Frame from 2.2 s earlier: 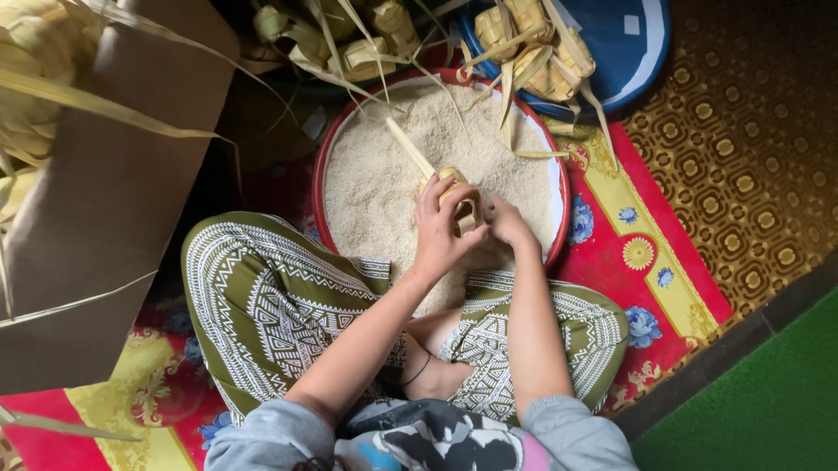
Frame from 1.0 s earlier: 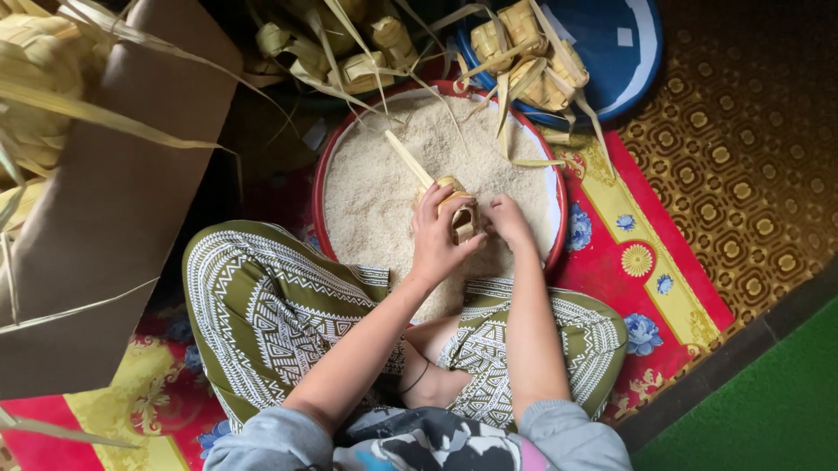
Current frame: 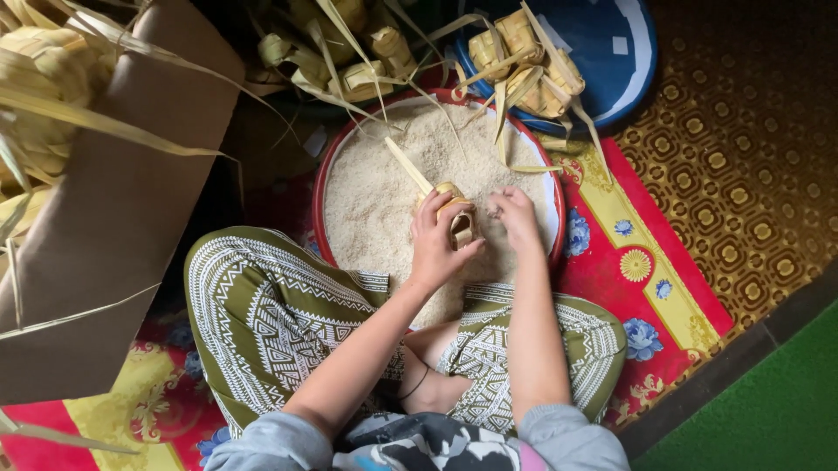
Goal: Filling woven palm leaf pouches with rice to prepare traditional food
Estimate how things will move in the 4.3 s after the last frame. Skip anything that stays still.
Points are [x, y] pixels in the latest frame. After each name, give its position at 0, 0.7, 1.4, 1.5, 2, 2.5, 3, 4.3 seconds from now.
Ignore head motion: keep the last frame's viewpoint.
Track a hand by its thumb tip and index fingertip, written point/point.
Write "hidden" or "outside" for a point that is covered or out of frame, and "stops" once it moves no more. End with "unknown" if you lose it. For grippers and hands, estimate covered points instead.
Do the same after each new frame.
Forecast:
right hand: [491, 198]/[496, 190] [490, 198]/[494, 193] [496, 195]/[500, 185] [508, 191]/[505, 179] [489, 199]/[491, 194] [482, 213]/[483, 208] [482, 205]/[485, 196] [488, 223]/[484, 221]

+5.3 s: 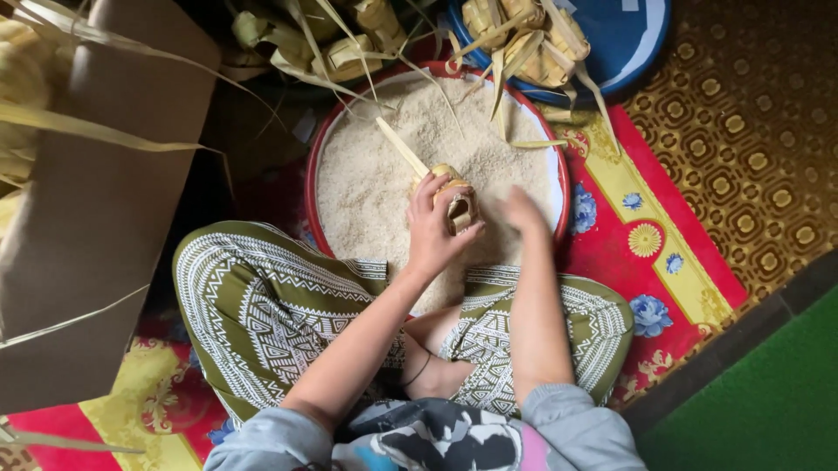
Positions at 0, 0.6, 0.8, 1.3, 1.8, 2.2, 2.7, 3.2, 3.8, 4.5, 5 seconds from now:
left hand: [483, 226]/[465, 190] [479, 227]/[463, 190] [481, 227]/[464, 190] [481, 226]/[465, 189] [482, 226]/[464, 190] [482, 227]/[464, 190] [479, 227]/[463, 190] [481, 227]/[462, 189] [480, 225]/[463, 189] [479, 221]/[460, 190] [464, 206]/[446, 168]
right hand: [486, 201]/[507, 186] [483, 184]/[492, 175] [483, 207]/[492, 200] [482, 195]/[487, 186] [486, 183]/[488, 171] [483, 196]/[488, 190] [480, 201]/[482, 192] [476, 186]/[481, 176] [474, 191]/[476, 174] [479, 186]/[482, 175] [482, 174]/[485, 166]

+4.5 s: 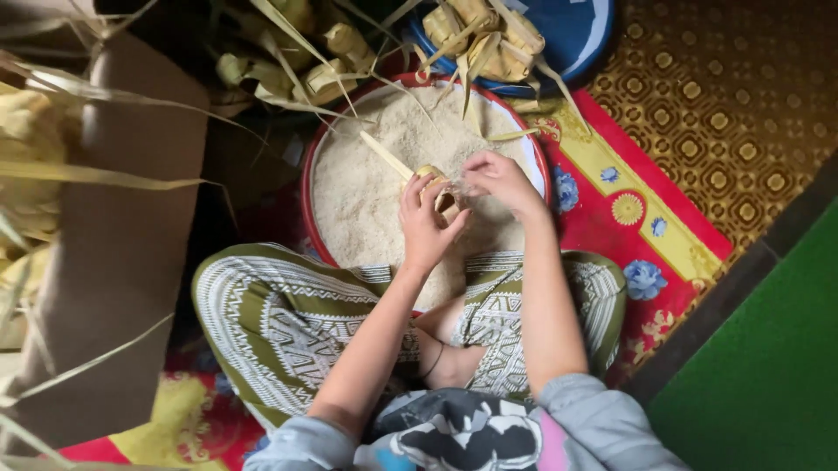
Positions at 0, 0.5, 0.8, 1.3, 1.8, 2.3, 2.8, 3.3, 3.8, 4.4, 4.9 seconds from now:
woven palm leaf pouch: [435, 194] [431, 192] [442, 198] [428, 222] [430, 213] [430, 213] [430, 213] [430, 213] [430, 213] [430, 213] [436, 201]
left hand: [469, 213]/[447, 187] [453, 202]/[431, 169] [463, 210]/[446, 174] [442, 221]/[410, 191] [531, 286]/[494, 225] outside/[389, 421] [251, 272]/[252, 279] [265, 246]/[260, 256] [273, 202]/[265, 216] [374, 148]/[442, 149] [421, 160]/[417, 145]
right hand: [464, 181]/[466, 171] [465, 169]/[467, 162] [481, 245]/[495, 227] [494, 258]/[502, 265] [452, 304]/[464, 286] [436, 305]/[439, 315] [435, 314]/[456, 317] [441, 322]/[459, 325] [431, 296]/[428, 292] [441, 181]/[446, 144] [477, 196]/[465, 201]

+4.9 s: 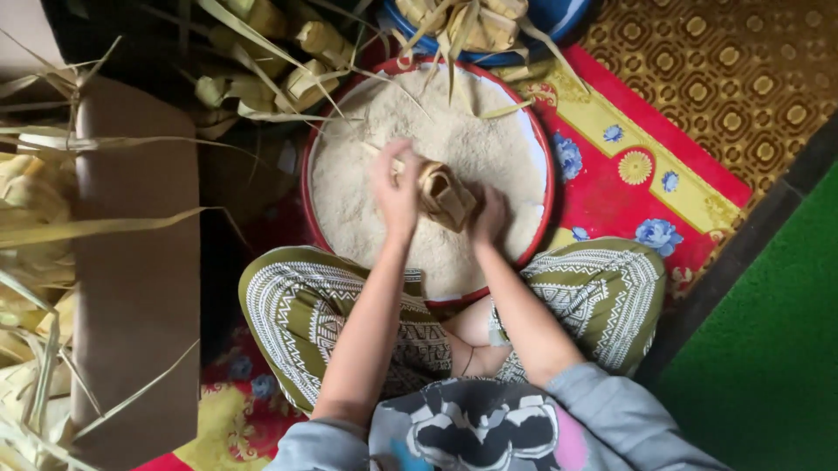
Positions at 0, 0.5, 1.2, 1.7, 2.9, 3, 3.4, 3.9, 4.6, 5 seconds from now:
left hand: [422, 156]/[415, 140] [467, 183]/[449, 178] [449, 193]/[438, 188] [451, 186]/[434, 178] [452, 190]/[444, 177] [452, 193]/[446, 183] [454, 191]/[449, 182] [448, 181]/[444, 178] [445, 194]/[437, 184] [439, 195]/[432, 179]
right hand: [484, 179]/[472, 185] [503, 132]/[500, 161] [475, 180]/[471, 185] [487, 122]/[479, 146] [464, 193]/[465, 179] [470, 183]/[473, 175] [498, 139]/[490, 160] [463, 185]/[464, 169] [472, 182]/[484, 175] [460, 159]/[471, 175]

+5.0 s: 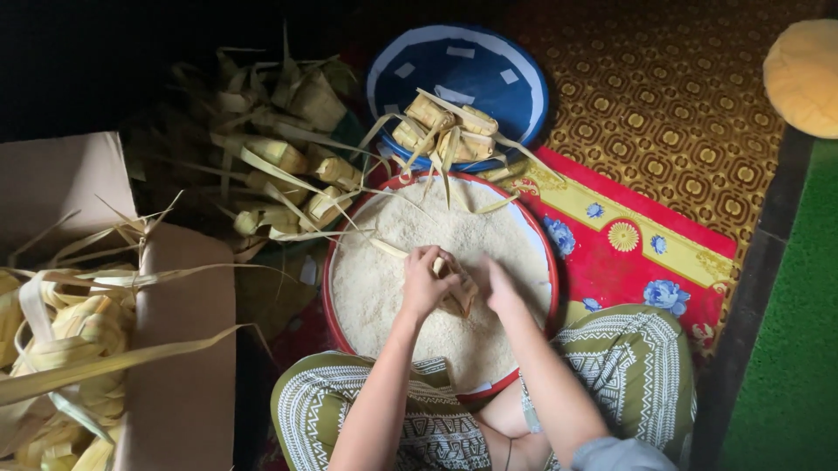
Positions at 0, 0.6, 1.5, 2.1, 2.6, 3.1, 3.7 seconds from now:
right hand: [471, 243]/[481, 257] [483, 270]/[484, 255] [479, 280]/[475, 253] [469, 248]/[477, 245] [481, 238]/[474, 248] [470, 252]/[464, 228] [475, 213]/[476, 234]

